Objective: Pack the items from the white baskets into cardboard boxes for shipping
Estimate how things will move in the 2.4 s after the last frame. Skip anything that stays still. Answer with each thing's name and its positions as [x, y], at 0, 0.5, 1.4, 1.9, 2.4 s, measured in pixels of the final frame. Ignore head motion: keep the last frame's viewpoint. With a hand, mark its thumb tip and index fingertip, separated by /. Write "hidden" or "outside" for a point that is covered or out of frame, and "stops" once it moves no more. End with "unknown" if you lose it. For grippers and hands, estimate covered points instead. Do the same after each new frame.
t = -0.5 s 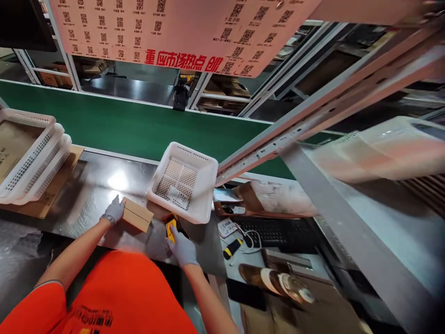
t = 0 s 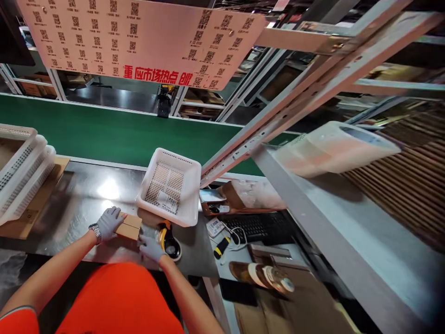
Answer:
small brown cardboard box: [129, 226] [122, 226] [122, 226] [117, 222] [117, 222]
small pink and white packet: [166, 199] [166, 199] [153, 229] [142, 254] [152, 263]
left hand: [118, 237]/[125, 215] [115, 222]/[111, 231] [118, 224]/[116, 213] unknown

